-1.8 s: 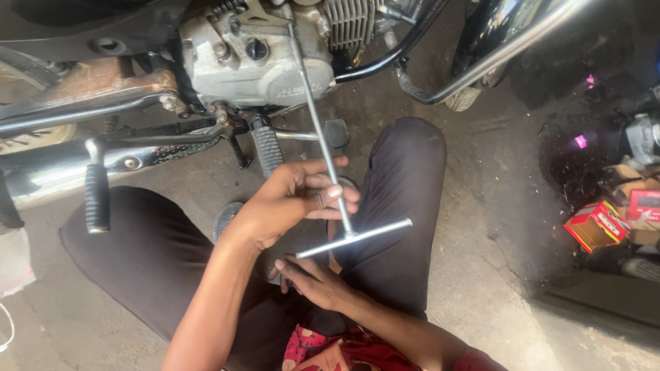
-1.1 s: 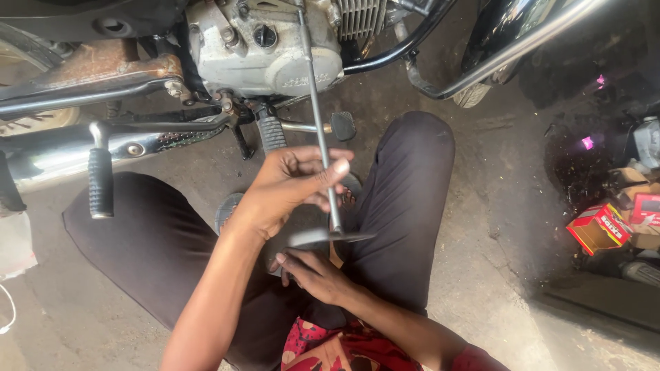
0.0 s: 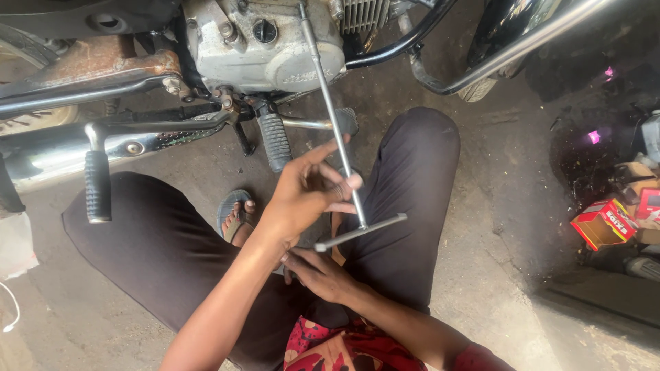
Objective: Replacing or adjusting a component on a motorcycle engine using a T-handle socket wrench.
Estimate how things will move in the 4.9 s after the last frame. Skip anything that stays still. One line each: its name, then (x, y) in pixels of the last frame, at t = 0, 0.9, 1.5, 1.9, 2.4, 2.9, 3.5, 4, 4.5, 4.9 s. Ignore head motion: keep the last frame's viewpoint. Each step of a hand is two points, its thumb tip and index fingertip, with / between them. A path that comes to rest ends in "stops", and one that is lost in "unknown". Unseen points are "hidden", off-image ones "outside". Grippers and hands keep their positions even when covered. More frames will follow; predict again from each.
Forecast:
steel T-handle socket wrench: (332, 118) (325, 117) (330, 114) (323, 116) (319, 110) (321, 108) (329, 108) (322, 105) stops
left hand: (357, 185)/(348, 136) (346, 172)/(349, 150) (351, 167)/(344, 129) (344, 168)/(335, 126) (337, 162)/(317, 112) (340, 155)/(338, 130) (346, 180)/(357, 157) (349, 171)/(353, 156) (347, 159)/(350, 145) (346, 158)/(350, 140)
right hand: (283, 254)/(281, 271) (301, 267)/(296, 258) (312, 273)/(310, 234) (337, 238)/(327, 206) (339, 231)/(343, 197) (331, 227)/(320, 210) (356, 229)/(341, 205) (318, 270)/(315, 258) (341, 229)/(336, 214) (322, 255)/(323, 226)

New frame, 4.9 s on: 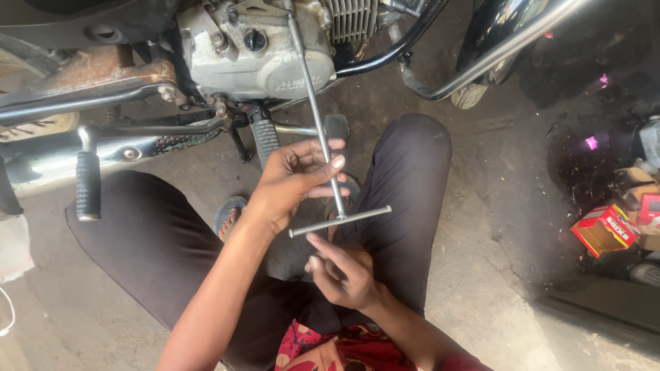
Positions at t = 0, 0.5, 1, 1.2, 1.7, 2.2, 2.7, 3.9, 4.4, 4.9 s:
left hand: (339, 164)/(343, 146) (337, 162)/(342, 139) (338, 155)/(342, 137) (338, 155)/(342, 140) (339, 155)/(346, 126) (338, 154)/(343, 123) (340, 180)/(332, 110) (343, 166)/(350, 138) (337, 163)/(345, 134) (334, 162)/(340, 133)
right hand: (315, 260)/(315, 231) (294, 272)/(304, 215) (294, 269)/(297, 214) (334, 244)/(367, 200) (333, 239)/(368, 193) (339, 231)/(385, 191) (296, 262)/(323, 197) (330, 244)/(340, 202) (319, 241)/(323, 197) (355, 228)/(371, 188)

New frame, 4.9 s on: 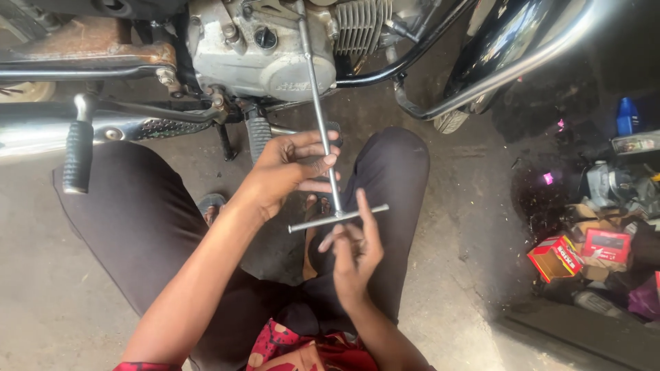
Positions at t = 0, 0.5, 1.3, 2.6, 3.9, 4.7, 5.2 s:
left hand: (329, 164)/(336, 138) (331, 160)/(334, 131) (335, 155)/(334, 122) (343, 164)/(344, 143) (337, 157)/(340, 124) (337, 145)/(338, 124) (338, 144)/(341, 127)
right hand: (344, 230)/(361, 193) (290, 250)/(292, 208) (311, 239)/(312, 201) (294, 264)/(313, 205) (341, 230)/(364, 188) (332, 230)/(373, 189) (328, 218)/(376, 191)

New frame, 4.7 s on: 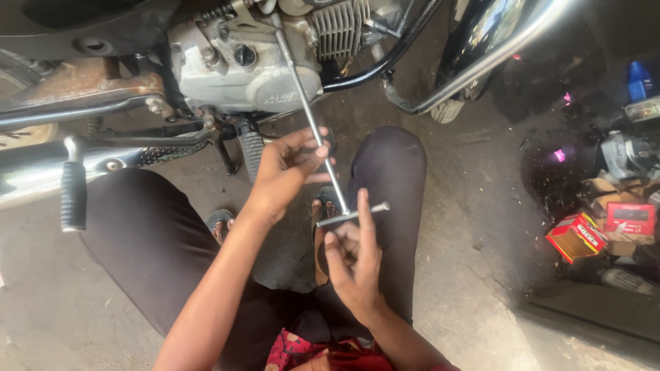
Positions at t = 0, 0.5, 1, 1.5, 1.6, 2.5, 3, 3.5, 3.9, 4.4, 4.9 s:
steel T-handle socket wrench: (310, 118) (309, 122) (307, 120) (301, 121) (301, 120) (303, 107) (300, 99) (304, 100) (308, 106) (296, 103) (303, 104)
left hand: (326, 152)/(326, 131) (326, 152)/(329, 134) (327, 151)/(328, 137) (320, 148)/(322, 134) (318, 151)/(320, 136) (308, 146)/(300, 121) (294, 135)/(294, 130) (284, 135)/(277, 127) (280, 143)/(280, 137) (335, 169)/(274, 113) (391, 191)/(330, 117)
right hand: (330, 237)/(366, 192) (325, 224)/(368, 194) (303, 234)/(376, 190) (306, 222)/(345, 187) (306, 223)/(365, 191) (307, 211)/(410, 146) (338, 186)/(386, 129) (354, 194)/(381, 142) (354, 203)/(382, 136) (331, 169)/(304, 146) (295, 185)/(286, 158)

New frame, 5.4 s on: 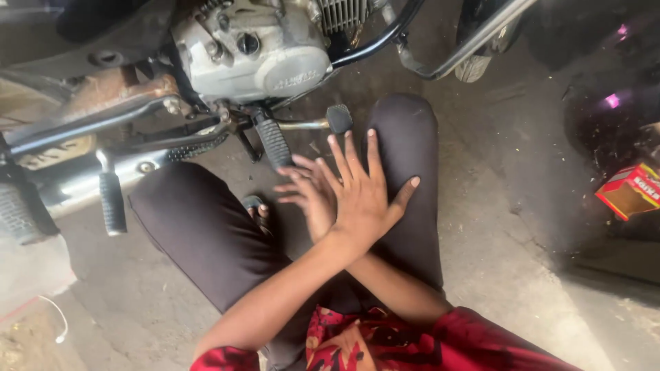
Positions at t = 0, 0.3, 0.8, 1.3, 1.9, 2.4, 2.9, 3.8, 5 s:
steel T-handle socket wrench: (311, 165) (306, 202) (306, 202) (301, 215) (327, 160) (381, 173) (432, 141) (241, 169) (232, 227)
left hand: (415, 183)/(364, 133) (408, 194)/(371, 145) (400, 225)/(369, 174) (385, 206)/(354, 163) (375, 194)/(351, 162) (358, 192)/(344, 166) (350, 206)/(347, 197) (275, 172)/(293, 168) (266, 169)/(285, 189)
right hand: (300, 175)/(293, 163) (312, 186)/(307, 186) (311, 191)/(310, 194) (335, 205)/(323, 201) (347, 180)/(333, 173) (370, 164)/(352, 165) (458, 114)/(435, 137) (270, 127)/(271, 105) (270, 137)/(272, 124)

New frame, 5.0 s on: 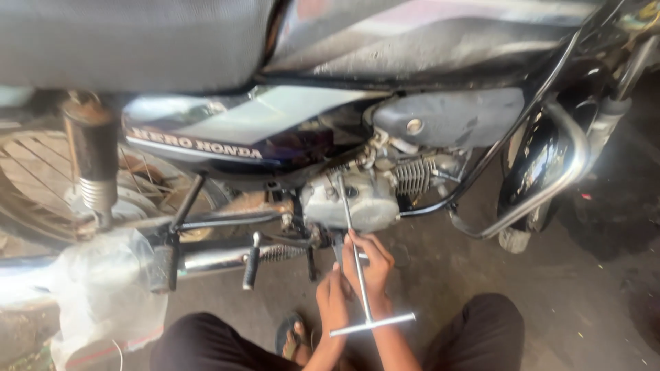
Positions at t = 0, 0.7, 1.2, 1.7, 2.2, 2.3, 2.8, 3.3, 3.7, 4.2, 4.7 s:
steel T-handle socket wrench: (353, 243) (360, 258) (362, 253) (361, 252) (365, 252) (364, 251) (362, 253) stops
left hand: (335, 270)/(346, 288) (379, 305)/(383, 318) (386, 308)/(397, 304) (374, 294)/(390, 290) (381, 295)/(396, 286) (382, 293)/(396, 287) (379, 290)/(391, 284) (376, 285)/(387, 280) (371, 282)/(381, 279) (372, 280)/(382, 273) (371, 274)/(380, 269)
right hand: (348, 241)/(351, 232) (352, 251)/(355, 246) (352, 251)/(357, 235) (371, 324)/(372, 315) (404, 322)/(409, 306) (414, 321)/(413, 307) (402, 329)/(410, 306) (374, 343)/(390, 312) (355, 355)/(394, 318) (384, 357)/(418, 326) (353, 364)/(361, 333)

